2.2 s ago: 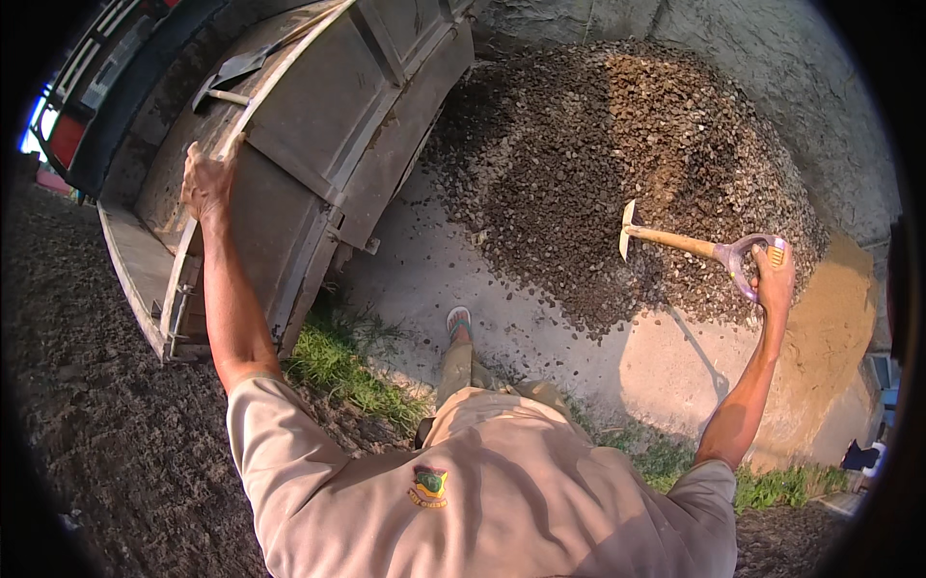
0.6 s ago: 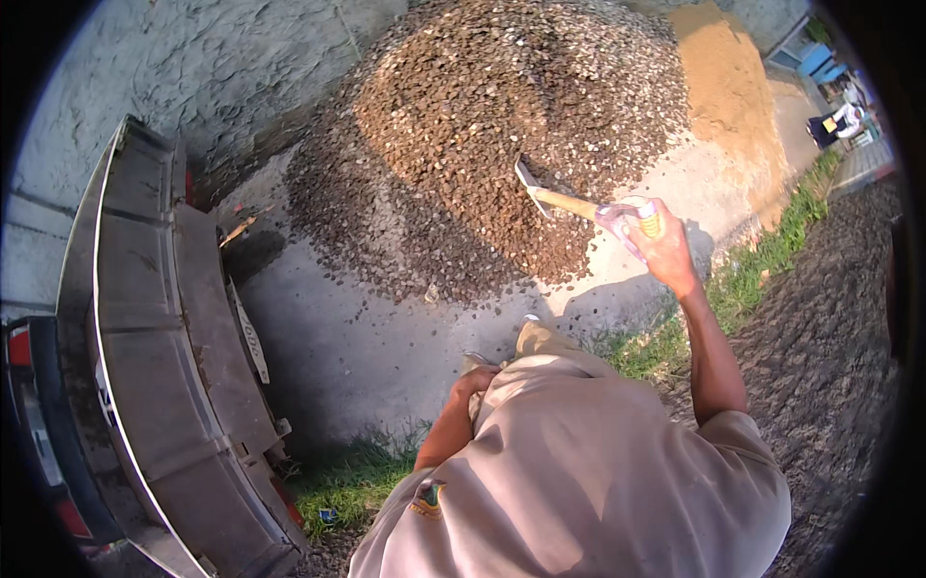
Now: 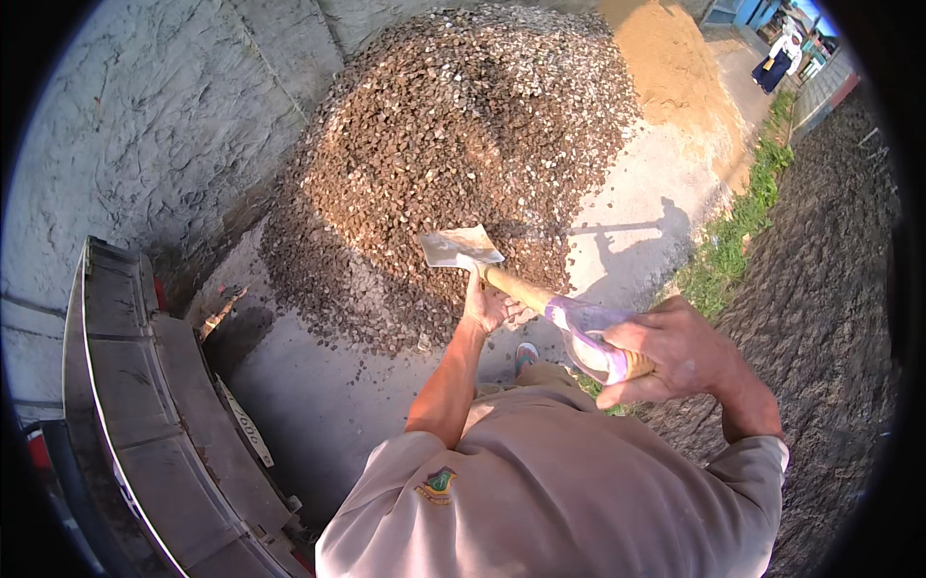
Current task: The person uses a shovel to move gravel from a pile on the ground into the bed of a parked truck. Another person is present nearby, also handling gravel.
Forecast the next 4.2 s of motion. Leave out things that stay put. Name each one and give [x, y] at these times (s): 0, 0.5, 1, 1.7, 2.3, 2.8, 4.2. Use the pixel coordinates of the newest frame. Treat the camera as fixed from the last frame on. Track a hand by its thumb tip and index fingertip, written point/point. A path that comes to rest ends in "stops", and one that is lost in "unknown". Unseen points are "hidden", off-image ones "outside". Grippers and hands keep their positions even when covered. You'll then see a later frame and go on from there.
wooden shovel with purple D-grip: [524, 292] [504, 353] [464, 331] [315, 290] [334, 419] [333, 377] [297, 381]
left hand: [472, 269]/[498, 280] [514, 341]/[513, 343] [466, 323]/[476, 330] [340, 266]/[334, 268] [353, 410]/[351, 408] [358, 372]/[357, 372] [320, 373]/[317, 373]
right hand: [609, 400]/[618, 349] [661, 444]/[663, 443] [563, 460]/[576, 465] [309, 393]/[311, 405] [306, 545]/[300, 548] [304, 491]/[294, 491] [270, 495]/[267, 499]

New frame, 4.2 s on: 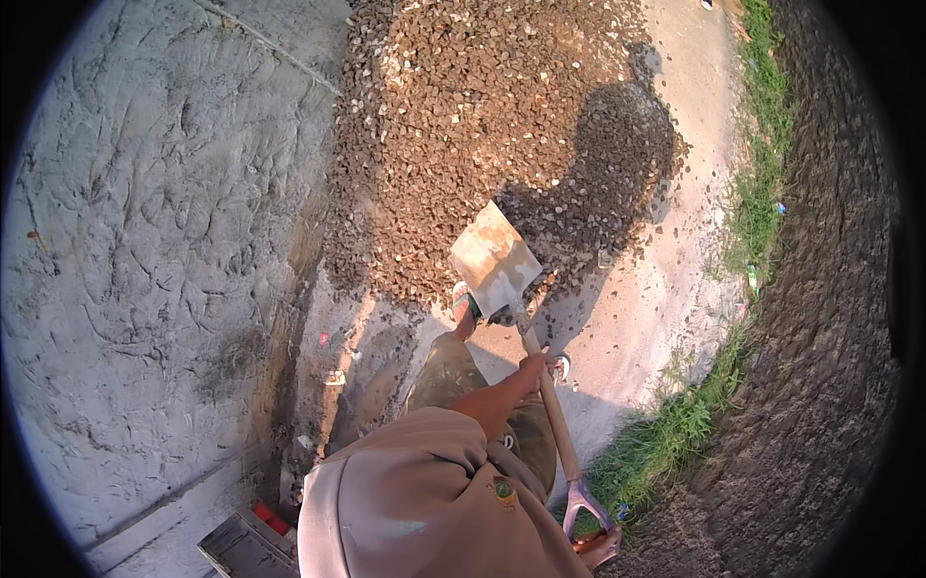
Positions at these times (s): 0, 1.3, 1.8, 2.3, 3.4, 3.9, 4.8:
wooden shovel with purple D-grip: [546, 384] [523, 332] [528, 256] [425, 263] [666, 383] [638, 314] [563, 305]
left hand: [554, 357]/[549, 360] [537, 324]/[533, 325] [536, 223]/[533, 227] [404, 218]/[401, 225] [671, 359]/[666, 362] [631, 286]/[628, 289] [512, 252]/[506, 259]
right hand: [610, 524]/[603, 529] [608, 485]/[596, 491] [618, 428]/[601, 444] [501, 402]/[518, 406] [726, 510]/[713, 516] [733, 425]/[720, 440] [667, 404]/[665, 409]

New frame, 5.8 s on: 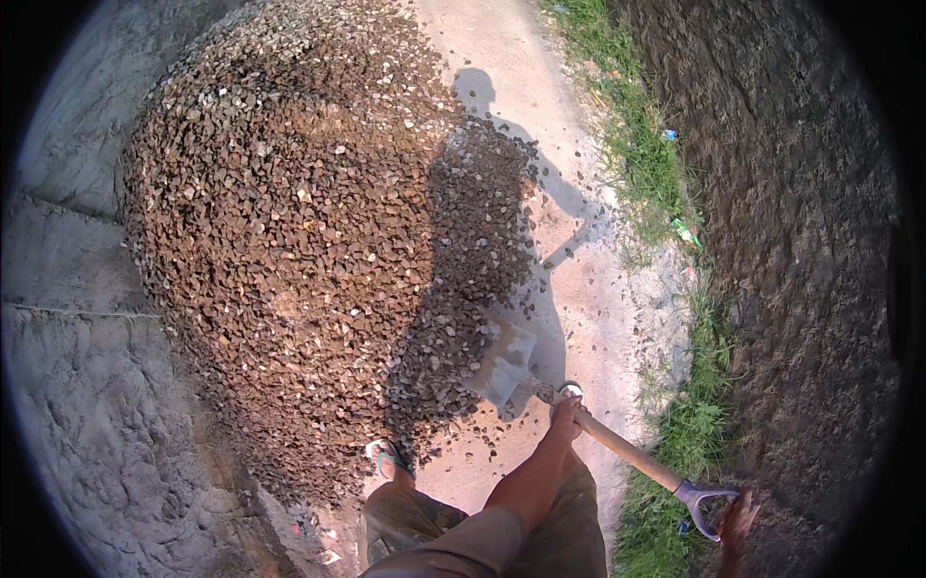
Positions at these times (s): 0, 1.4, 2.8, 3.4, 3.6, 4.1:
wooden shovel with purple D-grip: [596, 429] [635, 484] [497, 511] [532, 487] [523, 512] [381, 553]
left hand: [580, 394]/[578, 395] [638, 465]/[634, 467] [457, 465]/[454, 473] [514, 455]/[512, 459] [505, 472]/[504, 475] [315, 496]/[318, 505]
right hand: [749, 488]/[738, 504] [749, 571]/outside [666, 552]/[658, 556] [673, 525]/[667, 541] [671, 572]/outside outside

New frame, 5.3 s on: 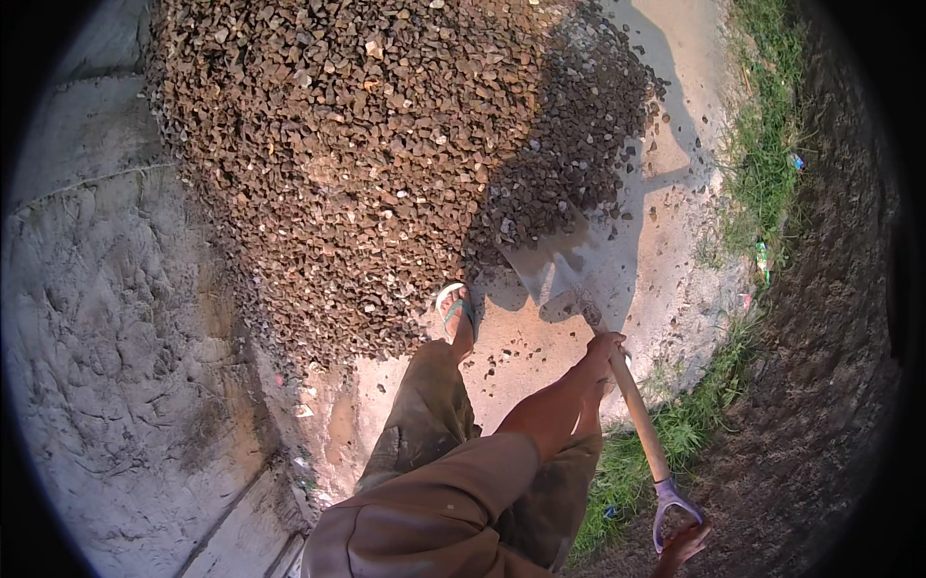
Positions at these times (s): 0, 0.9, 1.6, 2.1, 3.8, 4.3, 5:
wooden shovel with purple D-grip: [619, 370] [361, 417] [709, 326] [668, 286] [692, 328] [612, 290] [243, 327]
left hand: [622, 337]/[620, 338] [314, 350]/[314, 358] [720, 309]/[713, 313] [649, 241]/[645, 245] [697, 302]/[692, 305] [603, 250]/[598, 255] [238, 260]/[243, 270]
right hand: [713, 519]/[696, 524] [519, 545]/[539, 528] [807, 480]/[796, 476] [812, 423]/[797, 443] [774, 488]/[780, 474] [779, 447]/[782, 438] outside/[592, 552]

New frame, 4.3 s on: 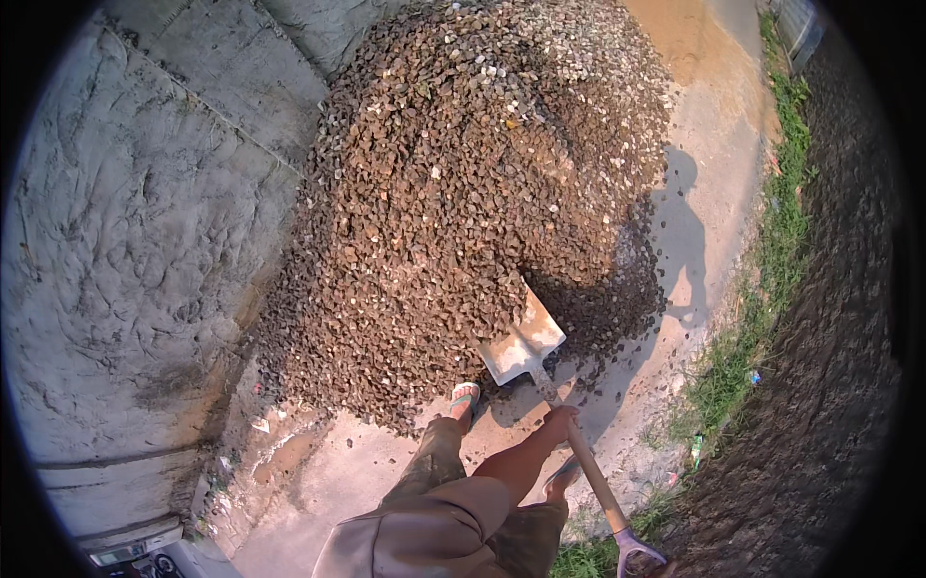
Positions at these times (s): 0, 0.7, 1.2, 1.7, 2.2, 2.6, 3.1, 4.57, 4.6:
wooden shovel with purple D-grip: [573, 433] [382, 359] [618, 399] [589, 341] [458, 354] [455, 345] [574, 188] [636, 348] [635, 334]
left hand: [576, 408]/[572, 410] [360, 307]/[359, 316] [629, 377]/[621, 382] [578, 299]/[577, 302] [454, 307]/[452, 309] [451, 300]/[450, 303] [557, 147]/[553, 148] [632, 307]/[626, 311] [631, 296]/[625, 300]
right hand: [666, 561]/[671, 559] [538, 505]/[554, 506] [725, 541]/[708, 551] [731, 503]/[713, 506] [625, 526]/[610, 538] [663, 515]/[642, 521] [787, 349]/[759, 380] [715, 511]/[696, 522] [719, 498]/[700, 512]

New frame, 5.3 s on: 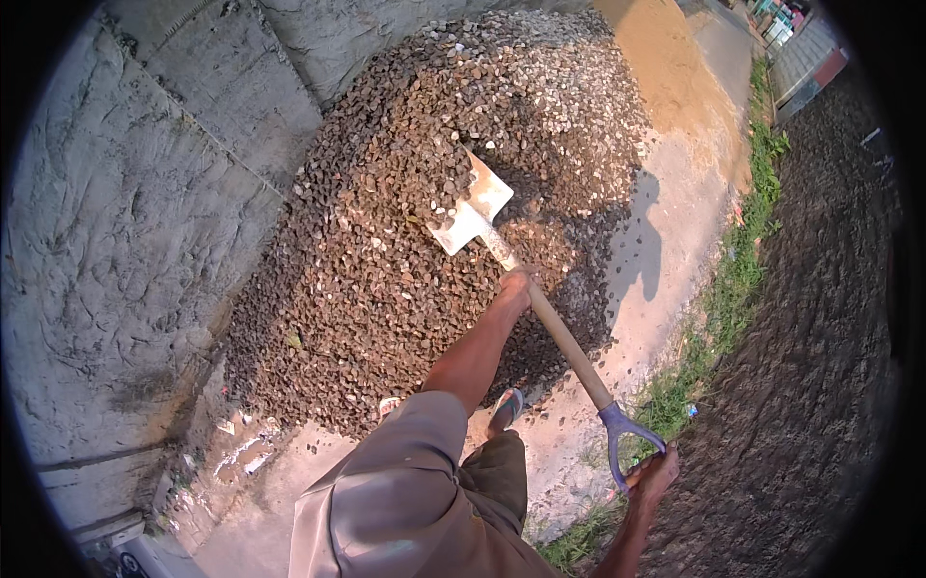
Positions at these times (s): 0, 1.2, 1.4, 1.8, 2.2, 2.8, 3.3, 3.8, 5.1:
wooden shovel with purple D-grip: [550, 318] [519, 471] [520, 443] [461, 399] [333, 401] [536, 457] [557, 378] [531, 376] [541, 505]
left hand: [533, 268]/[540, 269] [519, 440]/[514, 440] [521, 408]/[517, 410] [441, 338]/[445, 338] [293, 323]/[292, 333] [535, 429]/[529, 433] [552, 342]/[550, 345] [518, 324]/[515, 325] [542, 472]/[536, 473]
right hand: [676, 445]/[658, 461] outside [610, 561]/[594, 569] [590, 509]/[576, 522] [418, 517]/[439, 517] [635, 558]/[621, 570] [660, 486]/[646, 496] [662, 486]/[645, 501] outside

